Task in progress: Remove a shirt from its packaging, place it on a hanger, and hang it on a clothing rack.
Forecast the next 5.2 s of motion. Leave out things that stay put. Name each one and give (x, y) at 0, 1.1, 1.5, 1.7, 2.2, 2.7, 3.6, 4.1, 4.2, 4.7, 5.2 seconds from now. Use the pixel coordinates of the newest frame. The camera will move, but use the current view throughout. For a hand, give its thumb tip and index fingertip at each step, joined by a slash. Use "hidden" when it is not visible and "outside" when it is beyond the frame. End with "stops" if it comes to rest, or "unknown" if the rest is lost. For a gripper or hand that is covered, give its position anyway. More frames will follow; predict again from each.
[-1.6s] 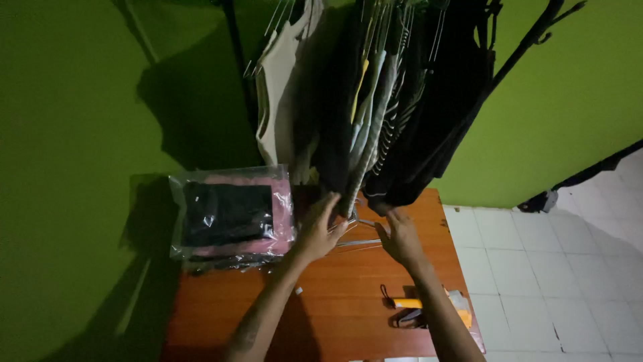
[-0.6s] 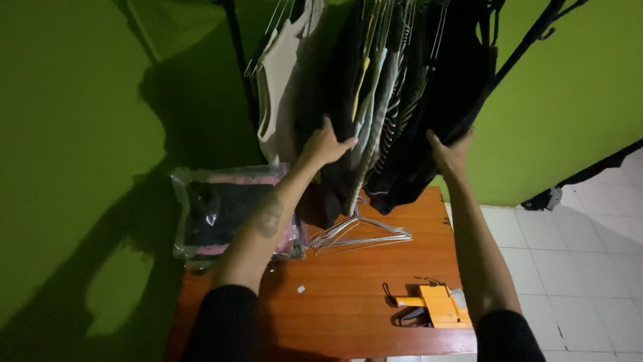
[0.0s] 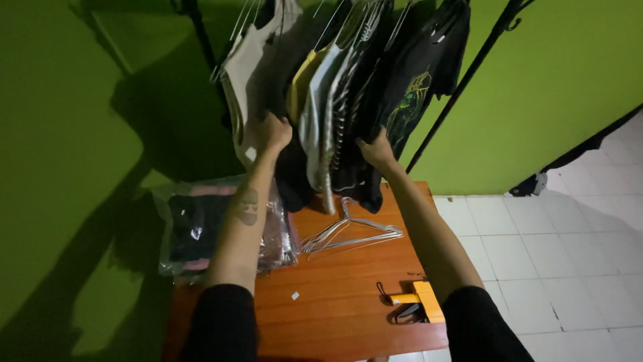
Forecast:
bunch of wire hangers: (351, 232) (351, 232) (351, 232) (351, 232) (351, 232) (351, 232) (361, 223) (356, 217) (357, 214) (354, 210) (350, 213)
bunch of shirts on hangers: (352, 101) (325, 108) (323, 113) (325, 111) (325, 101) (338, 89) (324, 144) stops
left hand: (282, 118)/(273, 117) (278, 142)/(269, 132) (308, 163)/(303, 138) (309, 160)/(309, 143) (319, 165)/(308, 163) (333, 150)/(313, 143) (321, 238)/(321, 208) (328, 218)/(320, 198) (328, 216)/(321, 196) (326, 218)/(319, 196) (315, 243)/(320, 207)
right hand: (358, 137)/(378, 121) (357, 144)/(386, 126) (317, 176)/(349, 144) (332, 163)/(356, 127) (334, 185)/(339, 182) (332, 161)/(344, 144) (360, 236)/(355, 221) (351, 222)/(337, 215) (359, 221)/(350, 212) (349, 220)/(339, 210) (348, 219)/(338, 210)

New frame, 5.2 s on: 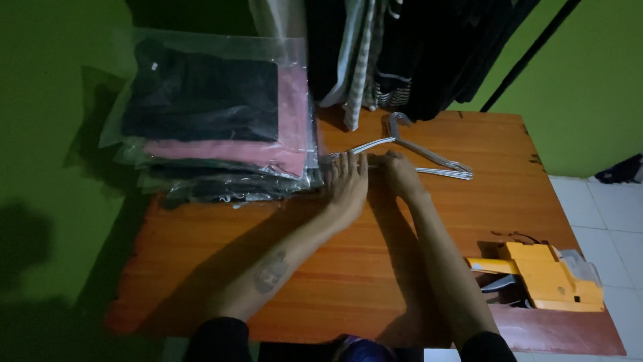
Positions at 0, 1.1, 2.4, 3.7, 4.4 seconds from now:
folded black shirt: (203, 98) (156, 120) (370, 246) (377, 256) (368, 249)
clear plastic bag: (208, 94) (168, 115) (373, 242) (375, 251) (371, 247)
left hand: (349, 187)/(359, 150) (145, 110)/(92, 99) (336, 250)/(316, 202) (372, 228)/(355, 197) (362, 166)/(373, 151)
right hand: (385, 167)/(376, 157) (303, 128)/(305, 127) (432, 227)/(435, 216) (386, 188)/(394, 168) (395, 182)/(397, 168)

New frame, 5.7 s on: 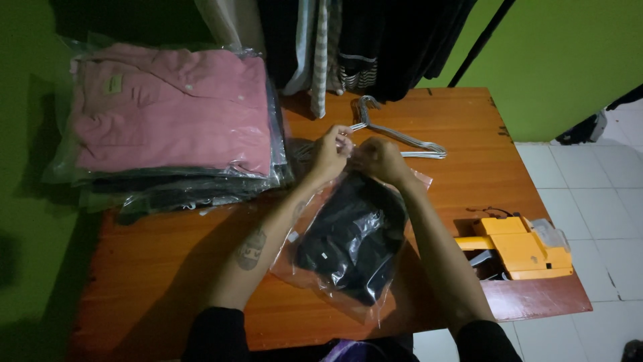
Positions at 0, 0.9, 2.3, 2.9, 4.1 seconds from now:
left hand: (349, 145)/(351, 132) (351, 145)/(351, 139) (350, 153)/(360, 141) (353, 153)/(355, 150) (360, 154)/(353, 146)
right hand: (354, 159)/(361, 150) (363, 153)/(362, 145) (374, 171)/(370, 165) (373, 172)/(367, 164) (387, 168)/(386, 169)

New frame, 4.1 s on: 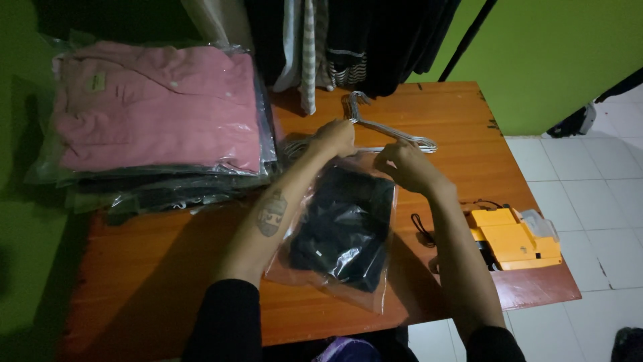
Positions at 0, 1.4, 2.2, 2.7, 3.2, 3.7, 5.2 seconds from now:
folded black shirt: (343, 226) (340, 227) (344, 232) (346, 224) (388, 174) (423, 131) (274, 245)
clear plastic bag: (338, 229) (336, 231) (338, 238) (336, 238) (337, 251) (357, 252) (363, 217)
left hand: (353, 151)/(346, 143) (363, 155)/(355, 149) (357, 155)/(356, 161) (359, 179)/(327, 132) (357, 208)/(333, 154) (369, 173)/(354, 149) (253, 237)/(201, 195)
right hand: (380, 164)/(379, 165) (395, 178)/(388, 173) (383, 184)/(378, 185) (374, 188)/(364, 171) (407, 144)/(402, 124) (480, 103)/(479, 79) (408, 161)/(423, 147)

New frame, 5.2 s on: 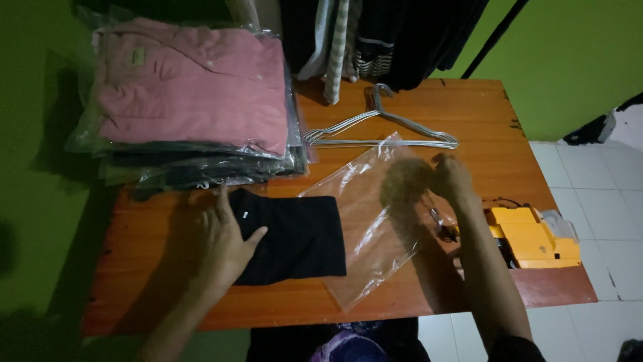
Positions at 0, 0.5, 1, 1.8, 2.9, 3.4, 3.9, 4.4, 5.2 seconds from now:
clear plastic bag: (374, 216) (395, 194) (421, 162) (431, 147) (392, 156) (388, 154) (386, 151) stops
left hand: (267, 229)/(219, 183) (351, 193)/(339, 154) (376, 136)/(374, 138) (440, 92)/(432, 63) (384, 96)/(380, 100) (382, 99)/(380, 97) (378, 99)/(377, 98) (380, 107)/(379, 104) (374, 108)/(370, 109)
right hand: (423, 163)/(440, 150) (431, 158)/(433, 155) (483, 131)/(477, 130) (504, 121)/(498, 112) (391, 102)/(392, 96) (395, 102)/(394, 99) (393, 106)/(393, 100) (392, 109)/(391, 111) (385, 112)/(385, 108)

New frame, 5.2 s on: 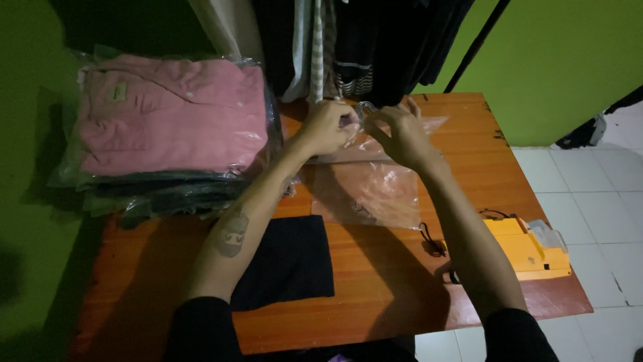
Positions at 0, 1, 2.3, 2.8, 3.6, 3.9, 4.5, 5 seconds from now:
right hand: (368, 130)/(368, 126) (426, 116)/(424, 111) (419, 130)/(418, 127) (413, 132)/(411, 125) (413, 130)/(411, 127) (404, 136)/(406, 117) (403, 134)/(403, 130) (412, 134)/(412, 117)

